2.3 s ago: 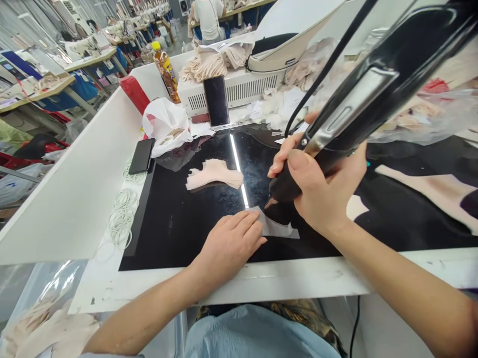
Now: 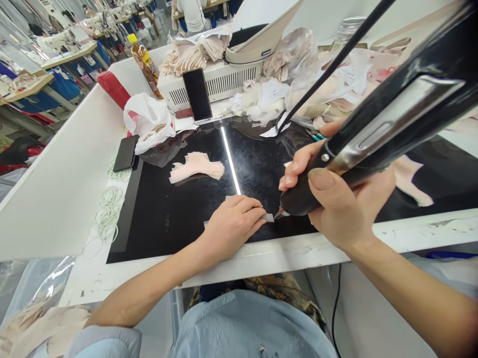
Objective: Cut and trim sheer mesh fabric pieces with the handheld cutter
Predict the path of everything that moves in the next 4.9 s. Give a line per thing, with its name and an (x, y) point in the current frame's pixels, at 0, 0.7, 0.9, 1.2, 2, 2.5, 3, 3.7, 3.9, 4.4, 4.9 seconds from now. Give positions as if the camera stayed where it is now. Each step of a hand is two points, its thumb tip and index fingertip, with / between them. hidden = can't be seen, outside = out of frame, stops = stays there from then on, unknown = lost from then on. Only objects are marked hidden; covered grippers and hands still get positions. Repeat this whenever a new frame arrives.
black handheld electric cutter: (385, 129) (376, 129) (376, 128) (375, 127) (383, 126) (395, 137) (382, 136) (241, 144) (223, 145) (222, 154) (221, 161)
sheer mesh fabric piece: (239, 210) (239, 210) (239, 211) (238, 211) (239, 211) (239, 212) (240, 213) (229, 218) (229, 219) (229, 223) (228, 226)
left hand: (267, 220)/(264, 215) (266, 225)/(268, 217) (265, 230)/(268, 219) (262, 234)/(266, 220) (261, 235)/(268, 222) (260, 236)/(269, 223) (253, 235)/(262, 220) (210, 229)/(211, 225) (210, 230)/(211, 223) (211, 235)/(213, 229) (206, 242)/(211, 233)
right hand: (300, 175)/(340, 136) (296, 172)/(335, 155) (295, 171)/(333, 154) (296, 170)/(331, 153) (298, 173)/(337, 151) (304, 184)/(333, 140) (302, 182)/(330, 141) (205, 181)/(222, 147) (187, 182)/(208, 147) (184, 190)/(206, 157) (181, 197)/(203, 163)

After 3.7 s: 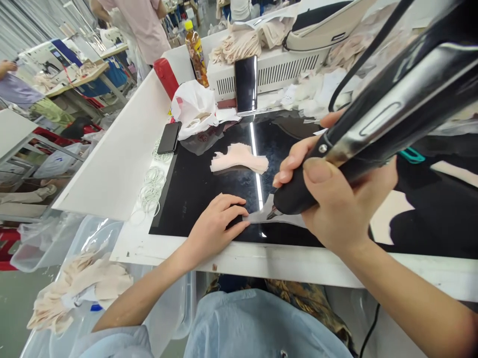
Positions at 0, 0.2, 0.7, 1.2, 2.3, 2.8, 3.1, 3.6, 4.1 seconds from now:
black handheld electric cutter: (377, 121) (342, 122) (323, 136) (323, 144) (321, 153) (317, 153) (366, 111) (386, 100) (361, 114)
sheer mesh fabric piece: (270, 214) (269, 215) (269, 219) (268, 221) (264, 222) (264, 223) (273, 214) (281, 213) (277, 213)
left hand: (248, 220)/(248, 217) (248, 222)/(249, 215) (248, 226)/(249, 221) (242, 232)/(247, 225) (235, 232)/(240, 224) (237, 232)/(244, 225) (240, 220)/(249, 213) (259, 231)/(277, 201) (260, 243)/(275, 197)
right hand: (299, 163)/(327, 128) (275, 163)/(300, 128) (260, 172)/(287, 141) (259, 178)/(283, 147) (257, 187)/(279, 150) (256, 193)/(277, 156) (287, 162)/(335, 117) (294, 145)/(344, 109) (282, 153)/(319, 117)

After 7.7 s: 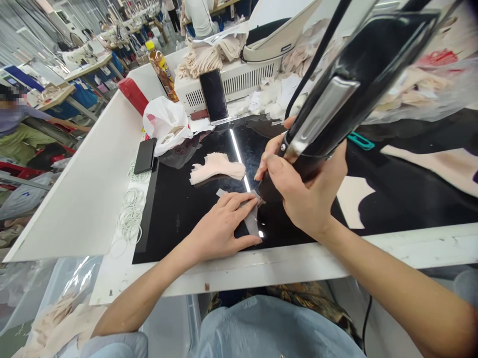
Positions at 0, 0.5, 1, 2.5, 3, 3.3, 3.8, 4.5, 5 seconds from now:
black handheld electric cutter: (332, 104) (328, 118) hidden hidden (349, 153) (348, 152) (351, 154) (352, 142) (338, 147)
sheer mesh fabric piece: (249, 211) (249, 213) (249, 215) (261, 220) (260, 221) (261, 221) (260, 219) (263, 211) (260, 211)
left hand: (261, 240)/(264, 201) (260, 241)/(264, 205) (259, 242)/(265, 203) (251, 222)/(255, 221) (257, 233)/(265, 224) (257, 232)/(267, 221) (255, 229)/(265, 219) (259, 239)/(269, 223) (260, 242)/(269, 223)
right hand: (265, 155)/(292, 131) (260, 167)/(283, 141) unknown

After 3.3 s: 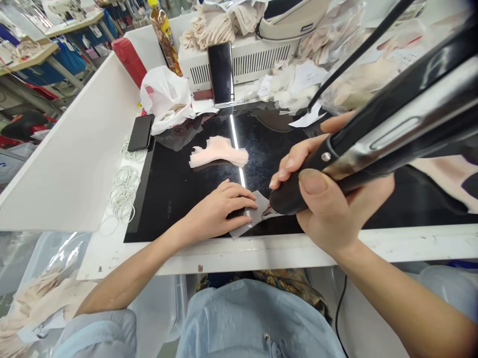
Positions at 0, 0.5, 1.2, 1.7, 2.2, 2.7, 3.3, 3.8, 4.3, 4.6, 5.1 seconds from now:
black handheld electric cutter: hidden hidden hidden hidden hidden hidden hidden hidden (471, 100) outside outside
sheer mesh fabric piece: (256, 209) (256, 207) (259, 200) (256, 200) (253, 201) (256, 203) (261, 199) stops
left hand: (251, 219)/(262, 210) (250, 216)/(260, 207) (252, 226)/(264, 212) (253, 229)/(264, 212) (255, 236)/(263, 212) (254, 238)/(261, 213) (257, 232)/(266, 212) (256, 230)/(266, 212) stops
right hand: (295, 178)/(328, 130) (297, 181)/(330, 132) (293, 165)/(330, 122) (284, 169)/(321, 129) (276, 190)/(306, 145) (291, 183)/(321, 136) (328, 148)/(362, 113) (331, 147)/(376, 126) (349, 143)/(401, 118) (352, 138)/(406, 111) (364, 134)/(413, 112)

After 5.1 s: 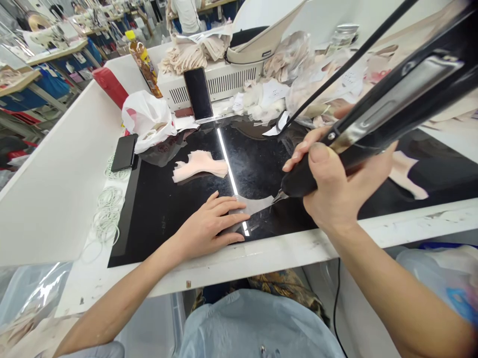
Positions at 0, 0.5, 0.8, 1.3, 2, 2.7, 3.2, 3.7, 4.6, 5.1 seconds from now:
black handheld electric cutter: (377, 111) (395, 70) (382, 68) stops
sheer mesh fabric piece: (247, 207) (241, 210) (241, 214) (213, 199) (199, 163) (201, 166) hidden hidden hidden hidden
sheer mesh fabric piece: hidden hidden hidden hidden hidden hidden (310, 184) (310, 184) (314, 184) (328, 152)
left hand: (241, 236)/(250, 219) (230, 203)/(232, 195) (236, 202)/(234, 205) (212, 188)/(208, 189) (193, 164)/(191, 167) (191, 167)/(189, 166) (214, 187)/(215, 185) (277, 213)/(275, 210) (311, 216)/(306, 203) (312, 218)/(309, 203)
right hand: (308, 145)/(339, 125) (316, 146)/(393, 82) (288, 190)/(285, 175) (225, 189)/(224, 191) (202, 165)/(206, 160) (229, 191)/(226, 189) (330, 198)/(325, 191) (308, 205)/(309, 193) (332, 192)/(326, 193) (339, 138)/(340, 144)

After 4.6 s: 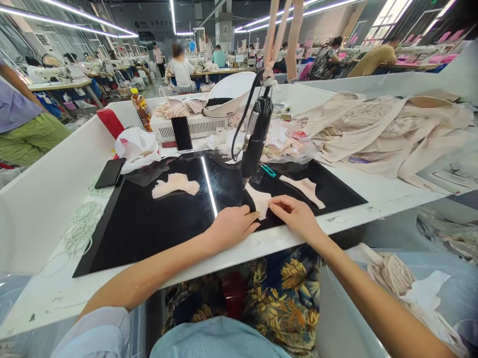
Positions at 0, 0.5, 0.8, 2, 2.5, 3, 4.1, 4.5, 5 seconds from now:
sheer mesh fabric piece: (260, 200) (266, 178) (275, 164) (226, 220) (214, 220) (211, 221) (207, 225) (212, 219) (216, 218)
left hand: (258, 224)/(258, 216) (260, 226)/(260, 216) (260, 227)/(260, 217) (226, 207)/(224, 211) (208, 207)/(205, 212) (206, 206)/(204, 209) (205, 210)/(203, 212) (204, 205)/(205, 213) (211, 226)/(201, 237)
right hand: (270, 205)/(269, 207) (269, 169)/(272, 173) (275, 148)/(278, 150) unknown

